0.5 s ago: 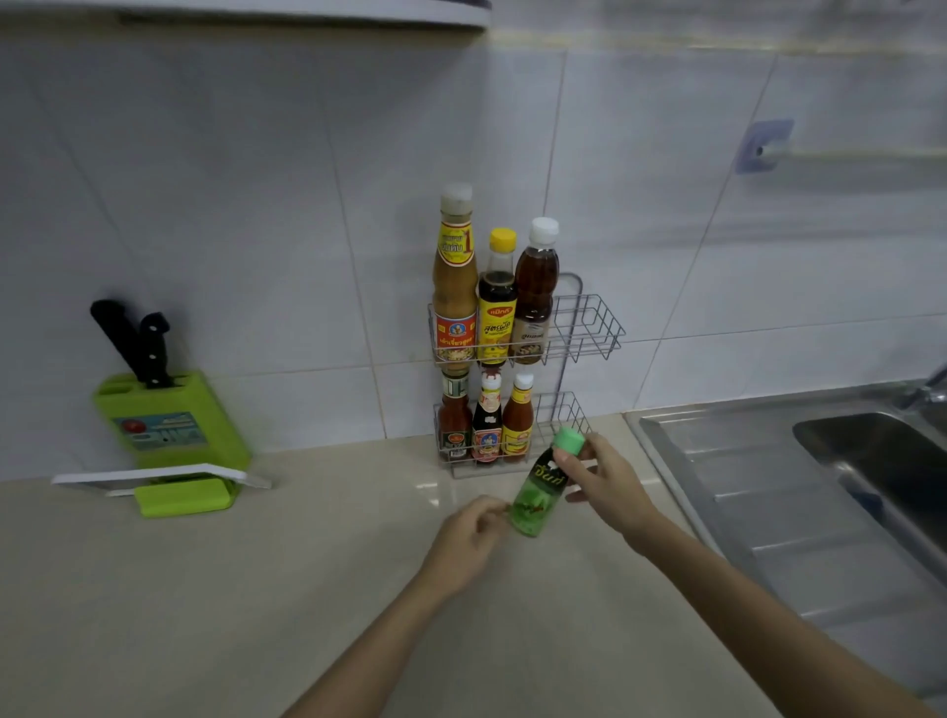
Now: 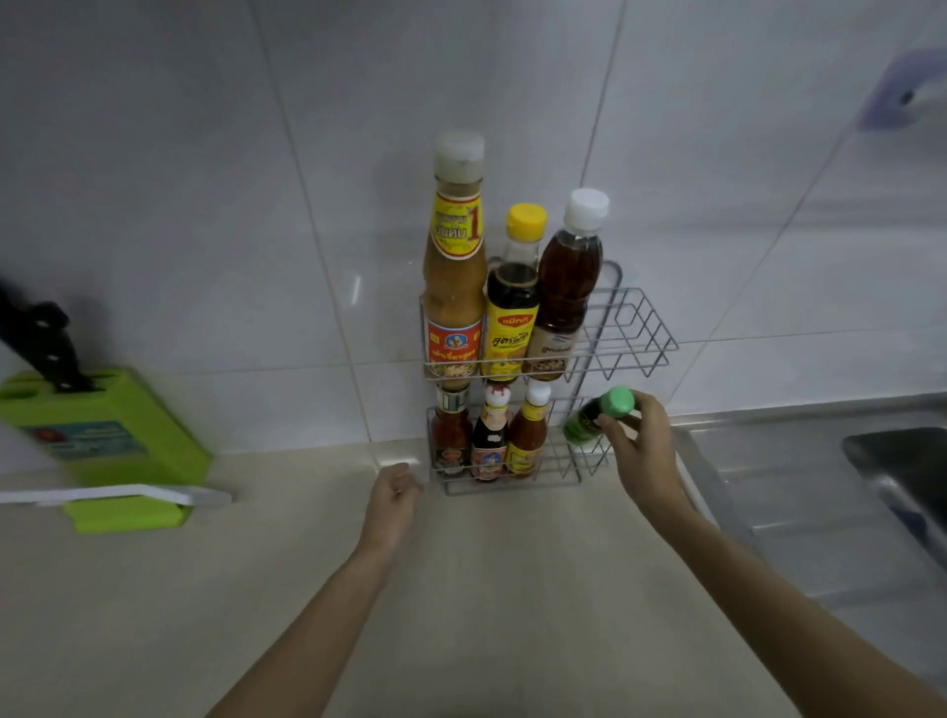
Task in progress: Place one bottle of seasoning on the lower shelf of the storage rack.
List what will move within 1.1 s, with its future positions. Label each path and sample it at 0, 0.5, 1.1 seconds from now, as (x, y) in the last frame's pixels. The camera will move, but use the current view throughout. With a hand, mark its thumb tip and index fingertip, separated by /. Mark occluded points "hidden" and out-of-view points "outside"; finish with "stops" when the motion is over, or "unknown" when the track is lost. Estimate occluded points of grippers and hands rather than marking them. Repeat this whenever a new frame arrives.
small green-capped seasoning bottle: (595, 417) (558, 433) (558, 442)
left hand: (415, 490)/(409, 470) (441, 499)/(450, 459) (443, 502)/(449, 455)
right hand: (604, 417)/(615, 397) (561, 429)/(562, 411) (561, 446)/(562, 424)

